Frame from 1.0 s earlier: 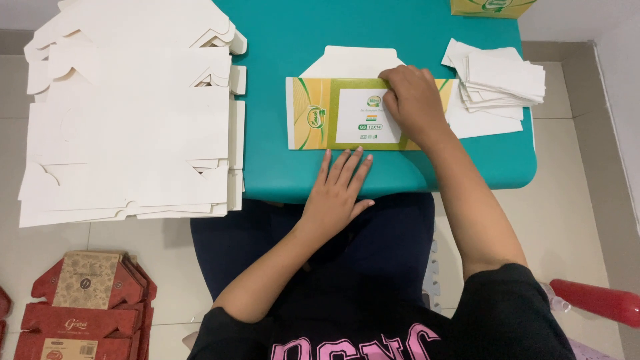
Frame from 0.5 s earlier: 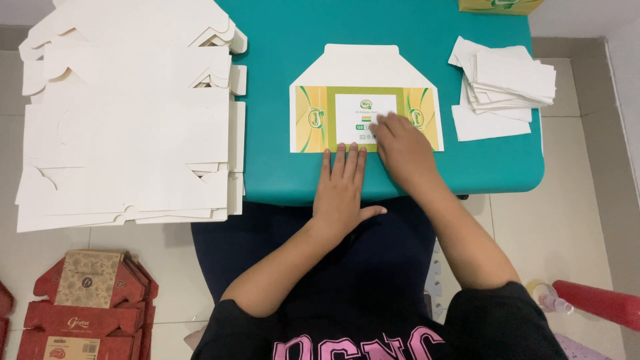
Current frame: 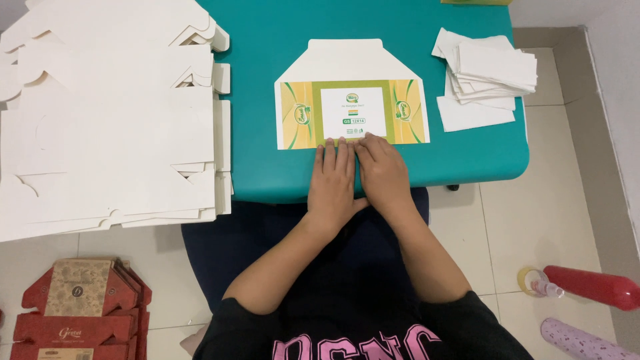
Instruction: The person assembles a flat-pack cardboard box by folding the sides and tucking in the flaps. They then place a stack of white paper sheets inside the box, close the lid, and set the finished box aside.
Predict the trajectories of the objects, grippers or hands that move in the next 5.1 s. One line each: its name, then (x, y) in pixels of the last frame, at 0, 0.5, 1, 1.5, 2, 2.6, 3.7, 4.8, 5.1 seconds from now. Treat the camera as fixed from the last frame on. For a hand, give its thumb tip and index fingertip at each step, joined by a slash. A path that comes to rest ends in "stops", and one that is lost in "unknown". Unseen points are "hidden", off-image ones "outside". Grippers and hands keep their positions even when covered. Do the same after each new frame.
yellow and green flat-pack cardboard box: (351, 100) (351, 97) (351, 99) (351, 99) (353, 97) (357, 90) (343, 53) stops
left hand: (373, 206)/(350, 147) (351, 197)/(319, 149) (349, 198)/(321, 151) (352, 201)/(322, 150) (298, 136)/(272, 102) (269, 128)/(257, 94) (350, 140)/(339, 111) (313, 135)/(294, 110) (316, 142)/(294, 107)
right hand: (360, 153)/(353, 145) (409, 153)/(400, 143) (364, 154)/(353, 145) (345, 153)/(336, 144) (426, 131)/(454, 103) (440, 127)/(485, 93) (348, 120)/(347, 106) (369, 120)/(369, 107) (415, 59)/(438, 33)

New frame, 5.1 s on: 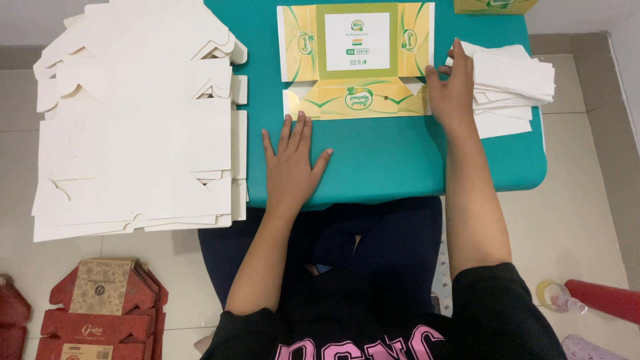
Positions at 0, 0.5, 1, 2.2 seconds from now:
yellow and green flat-pack cardboard box: (357, 61) (418, 37) (466, 53) (359, 93)
left hand: (330, 151)/(308, 117) (330, 150)/(309, 119) (319, 145)/(295, 113) (280, 135)/(269, 123)
right hand: (429, 69)/(452, 43) (489, 39)/(489, 28) (447, 85)/(421, 68) (298, 153)/(300, 137)

